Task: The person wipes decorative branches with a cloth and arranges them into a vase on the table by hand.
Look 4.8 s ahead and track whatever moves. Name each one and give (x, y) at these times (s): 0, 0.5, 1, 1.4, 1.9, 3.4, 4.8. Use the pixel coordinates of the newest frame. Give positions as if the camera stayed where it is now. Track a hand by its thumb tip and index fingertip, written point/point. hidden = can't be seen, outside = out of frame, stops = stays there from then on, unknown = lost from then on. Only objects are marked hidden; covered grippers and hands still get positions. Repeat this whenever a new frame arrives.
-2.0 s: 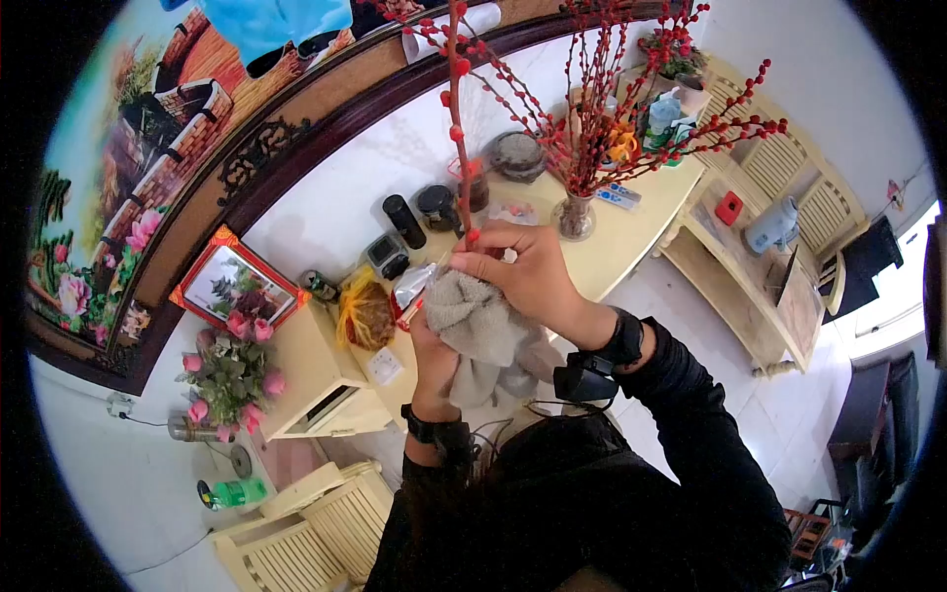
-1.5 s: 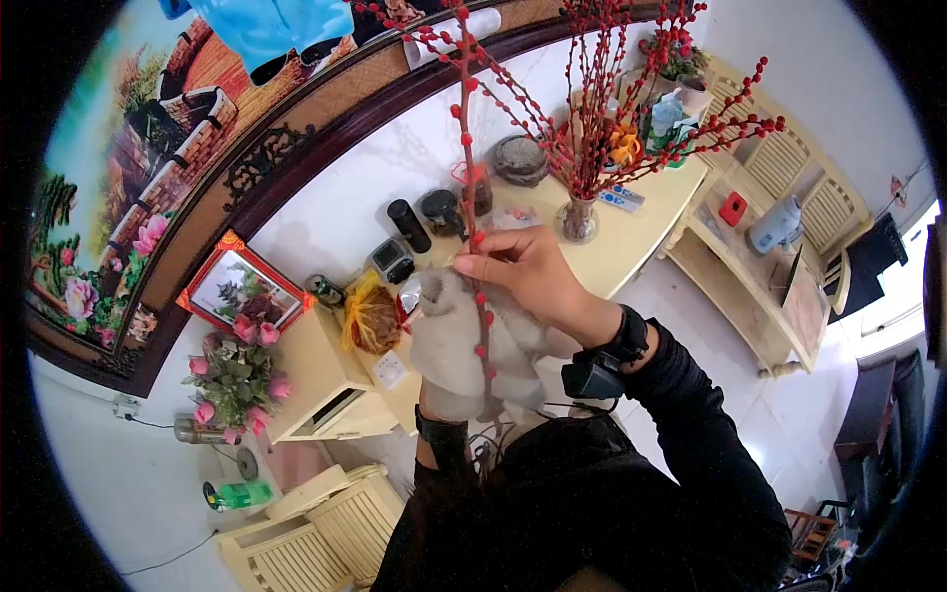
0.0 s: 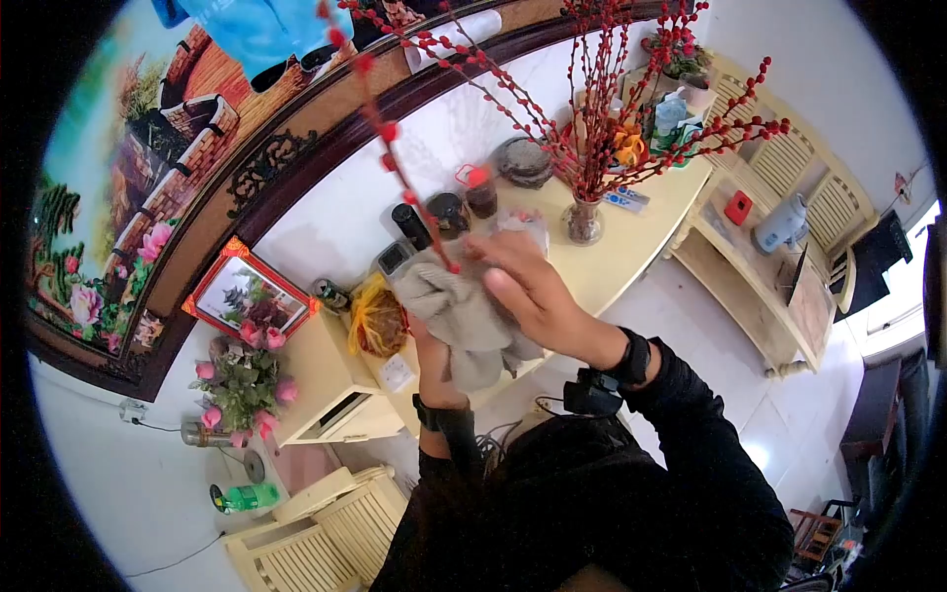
grey cleaning cloth: (462, 314) (430, 285) (430, 300) (449, 300) (454, 292) (430, 257) (386, 269)
red-budded decorative branch: (397, 166) (273, 238) (262, 248) (273, 246) (338, 179) (304, 201) (341, 195)
left hand: (432, 297)/(433, 269) (429, 305)/(404, 280) (421, 320)/(416, 290) (413, 321)/(397, 295) (415, 304)/(415, 275) (341, 300)/(356, 259) (317, 312)/(331, 271)
right hand: (485, 281)/(473, 251) (509, 356)/(511, 325) (533, 376)/(523, 349) (538, 360)/(529, 348) (543, 356)/(531, 353) (592, 373)/(586, 377) (643, 360)/(646, 363)

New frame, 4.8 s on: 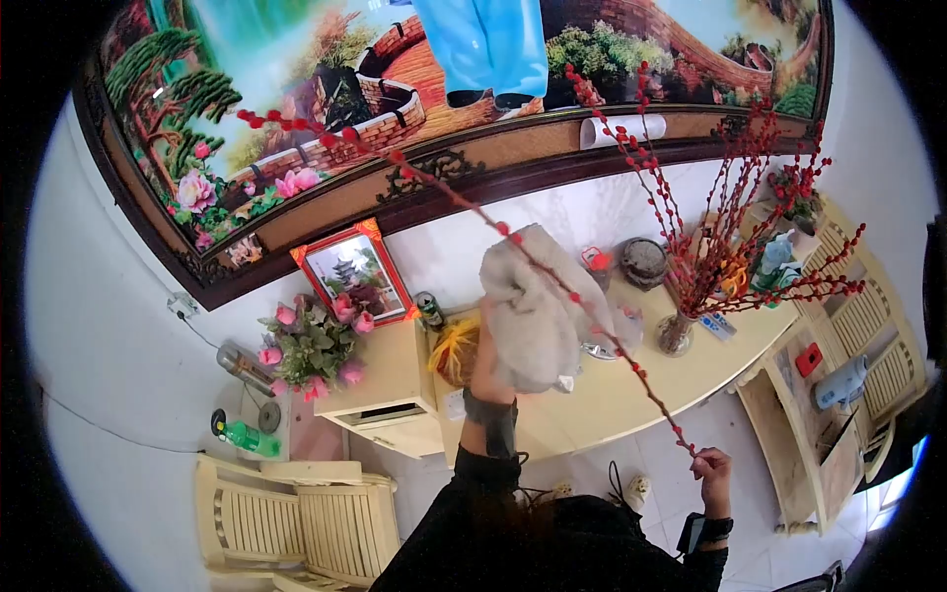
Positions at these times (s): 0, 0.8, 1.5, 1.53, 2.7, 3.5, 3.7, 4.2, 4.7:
grey cleaning cloth: (536, 308) (506, 287) (493, 295) (492, 298) (561, 420) stops
red-budded decorative branch: (503, 231) (523, 281) (580, 260) (585, 254) (617, 248) (531, 392) (536, 420) (590, 415) (586, 408)
left hand: (502, 316)/(520, 290) (478, 265)/(478, 246) (476, 331)/(480, 309) (485, 330)/(485, 306) (603, 346)/(612, 324) (510, 402)/(520, 401) (534, 428)/(540, 427) (593, 426)/(598, 426) (586, 426)/(592, 426)
right hand: (696, 460)/(696, 463) (710, 476)/(710, 482) (712, 477)/(710, 483) (712, 477)/(710, 483) (695, 442)/(689, 443) (688, 429)/(698, 413) (680, 442)/(687, 426) (668, 423)/(665, 427) (628, 418)/(628, 417)

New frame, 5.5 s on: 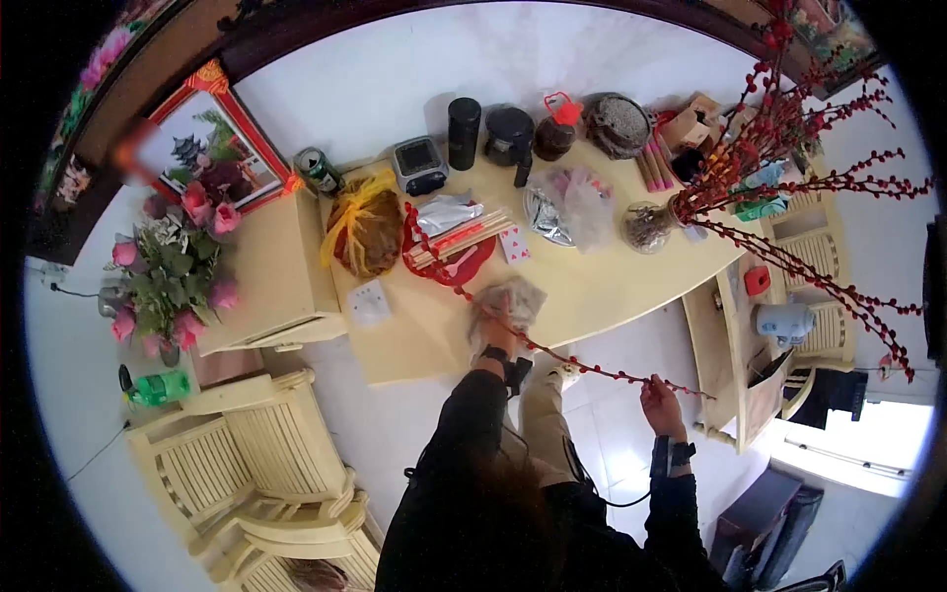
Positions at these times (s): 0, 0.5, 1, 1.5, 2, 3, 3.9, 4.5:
grey cleaning cloth: (507, 308) (413, 415) (392, 481) (387, 440) (618, 347) (741, 418) (740, 391) (767, 237)
red-budded decorative branch: (530, 342) (505, 345) (525, 333) (609, 296) stops
red-budded decorative branch: hidden hidden hidden hidden hidden (748, 130) (760, 119) (772, 127)
left hand: (515, 325)/(503, 295) (395, 427)/(397, 418) (369, 495)/(360, 485) (372, 455)/(361, 442) (631, 378)/(632, 360) (746, 198)/(732, 192) (754, 146)/(744, 139) (767, 169)/(761, 156)
right hand: (658, 378)/(654, 380) (594, 331)/(591, 335) (562, 304)/(570, 306) (597, 339)/(585, 334) (674, 378)/(635, 363) (765, 407)/(757, 397) (769, 374)/(759, 362) (786, 261)/(789, 205)

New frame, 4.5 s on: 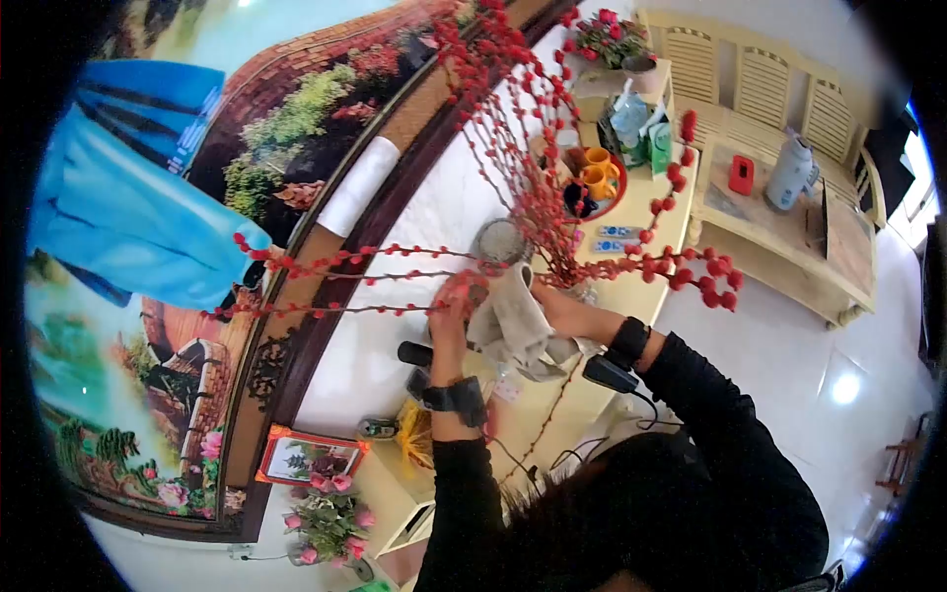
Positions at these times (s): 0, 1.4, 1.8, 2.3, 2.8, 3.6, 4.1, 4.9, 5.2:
grey cleaning cloth: (513, 321) (548, 253) (550, 285) (542, 272) (546, 265) (559, 271) (562, 269) (553, 252) (565, 262)
red-budded decorative branch: (407, 306) (404, 243) (401, 230) (398, 220) (394, 226) (365, 250) (361, 243) (314, 307) (298, 346)
left hand: (464, 289)/(466, 275) (465, 246)/(465, 252) (454, 233)/(452, 230) (449, 229)/(447, 225) (453, 229)/(446, 215) (415, 257)/(409, 242) (425, 249)/(415, 235) (377, 307)/(375, 288) (361, 337)/(353, 315)
right hand: (520, 335)/(503, 281) (532, 256)/(540, 226) (533, 277)/(526, 252) (525, 264)/(524, 244) (530, 255)/(524, 233) (551, 275)/(547, 233) (551, 269)/(548, 228) (553, 242)/(548, 224) (565, 256)/(555, 250)

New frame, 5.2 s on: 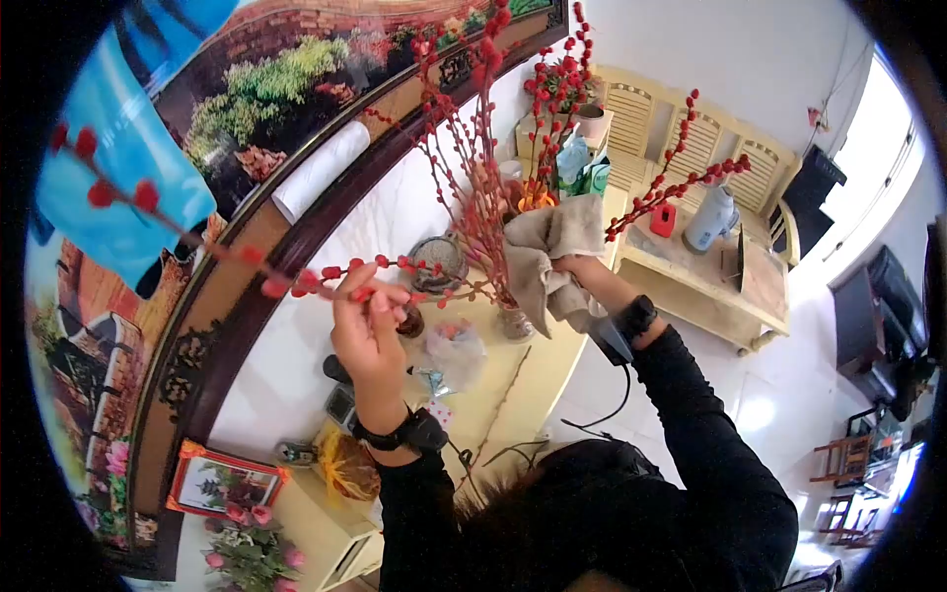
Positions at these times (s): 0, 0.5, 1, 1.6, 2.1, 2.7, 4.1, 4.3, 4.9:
grey cleaning cloth: (552, 258) (700, 342) (749, 378) (748, 451) (767, 438) (765, 445) (761, 436) (758, 437) (695, 432)
red-budded decorative branch: (303, 287) (388, 447) (579, 466) (726, 381) (711, 317) (695, 321) (758, 326) (751, 314) (813, 363)
left hand: (378, 292)/(370, 264) (335, 471)/(291, 419) outside/(407, 575) (747, 324)/(731, 300) (704, 346)/(697, 333) (769, 447)/(773, 433) (768, 431)/(764, 404) (759, 430)/(758, 404) (690, 422)/(679, 398)
right hand: (555, 251)/(541, 246) (714, 325)/(684, 313) (767, 366)/(743, 354) (748, 469)/(741, 437) (764, 453)/(762, 437) (758, 461)/(761, 437) (755, 441)/(748, 445) (758, 442)/(746, 448) (789, 445)/(786, 439)

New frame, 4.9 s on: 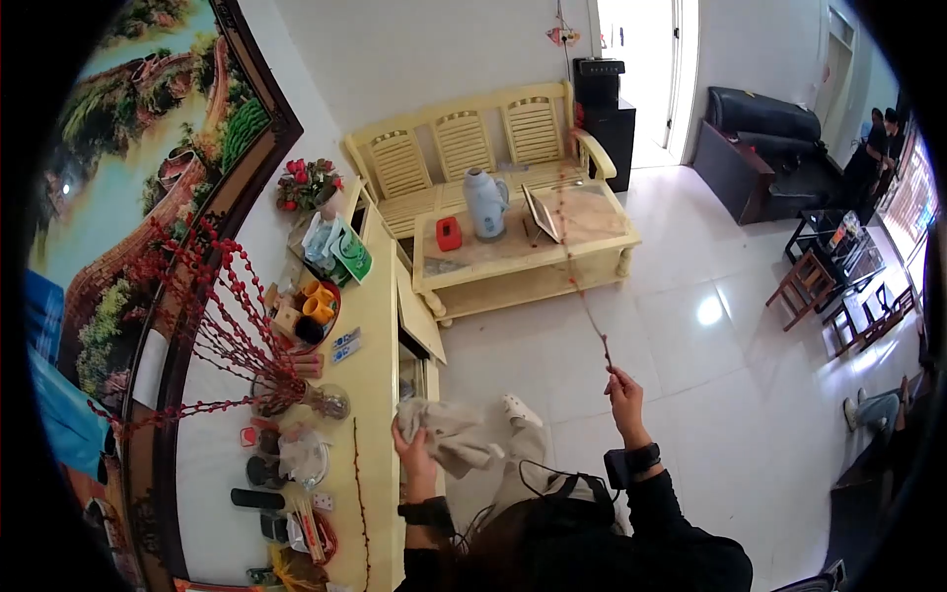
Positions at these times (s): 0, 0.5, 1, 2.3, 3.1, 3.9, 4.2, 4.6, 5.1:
grey cleaning cloth: (444, 434) (422, 445) (430, 439) (515, 395) (472, 403) (418, 423) (373, 449) (340, 453) (315, 470)
red-budded decorative branch: (574, 278) (558, 277) (542, 318) (389, 294) (335, 307) (294, 365) (296, 382) (248, 430) (250, 443)
left hand: (422, 429)/(401, 413) (400, 440)/(380, 427) (407, 435)/(387, 420) (500, 392)/(480, 372) (428, 420)/(436, 380) (369, 409)/(381, 395) (314, 463)/(338, 431) (302, 457)/(296, 441) (277, 490)/(286, 452)
right hand: (610, 379)/(604, 373) (615, 363)/(606, 359) (598, 369)/(589, 365) (509, 422)/(504, 413) (488, 428)/(476, 422) (465, 448)/(458, 452) (454, 452)/(443, 460) (444, 471)/(436, 471) (461, 472)/(450, 470)

